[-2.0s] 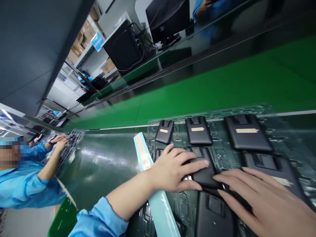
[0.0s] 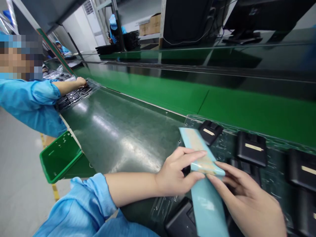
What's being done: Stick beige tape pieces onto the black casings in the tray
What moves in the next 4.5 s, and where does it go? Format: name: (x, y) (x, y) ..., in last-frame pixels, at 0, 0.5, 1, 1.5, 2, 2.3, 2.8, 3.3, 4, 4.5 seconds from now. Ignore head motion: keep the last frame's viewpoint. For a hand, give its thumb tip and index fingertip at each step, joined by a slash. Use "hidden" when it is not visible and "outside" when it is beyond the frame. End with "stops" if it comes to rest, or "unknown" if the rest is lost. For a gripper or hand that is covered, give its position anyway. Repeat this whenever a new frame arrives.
light blue backing sheet with tape strips: (203, 176) (198, 177) (170, 150) (169, 137) stops
beige tape piece: hidden (206, 173) (209, 165) (203, 163) (204, 164) (203, 164) (204, 164) (201, 165) stops
left hand: (206, 176)/(206, 153) (207, 176)/(204, 152) (173, 150)/(181, 144) (190, 169)/(197, 155) (197, 184)/(195, 158) (201, 188)/(202, 149) (197, 185)/(204, 150) (199, 187)/(201, 151) unknown
right hand: (210, 173)/(213, 164) (217, 177)/(213, 177) (216, 167)/(214, 170) (209, 163)/(207, 165) (211, 163)/(209, 162) (210, 162)/(210, 160) (210, 162)/(212, 159) (207, 165)/(209, 161) stops

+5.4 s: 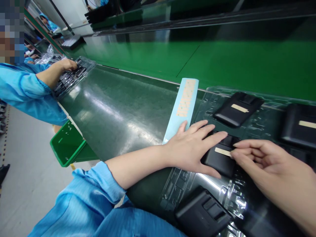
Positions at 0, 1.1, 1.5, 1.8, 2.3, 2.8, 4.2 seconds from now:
left hand: (218, 176)/(225, 133) (215, 175)/(220, 137) (214, 172)/(221, 137) (213, 172)/(221, 137) (214, 174)/(220, 137) (213, 172)/(220, 138) (209, 166)/(215, 150)
right hand: (238, 152)/(243, 152) (231, 151)/(234, 147) (232, 151)/(235, 148) (232, 151)/(234, 148) (241, 154)/(246, 155) (229, 150)/(233, 147) (237, 153)/(235, 148)

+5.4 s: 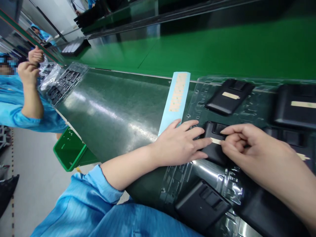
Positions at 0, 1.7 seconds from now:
right hand: (228, 144)/(224, 136) (263, 163)/(256, 154)

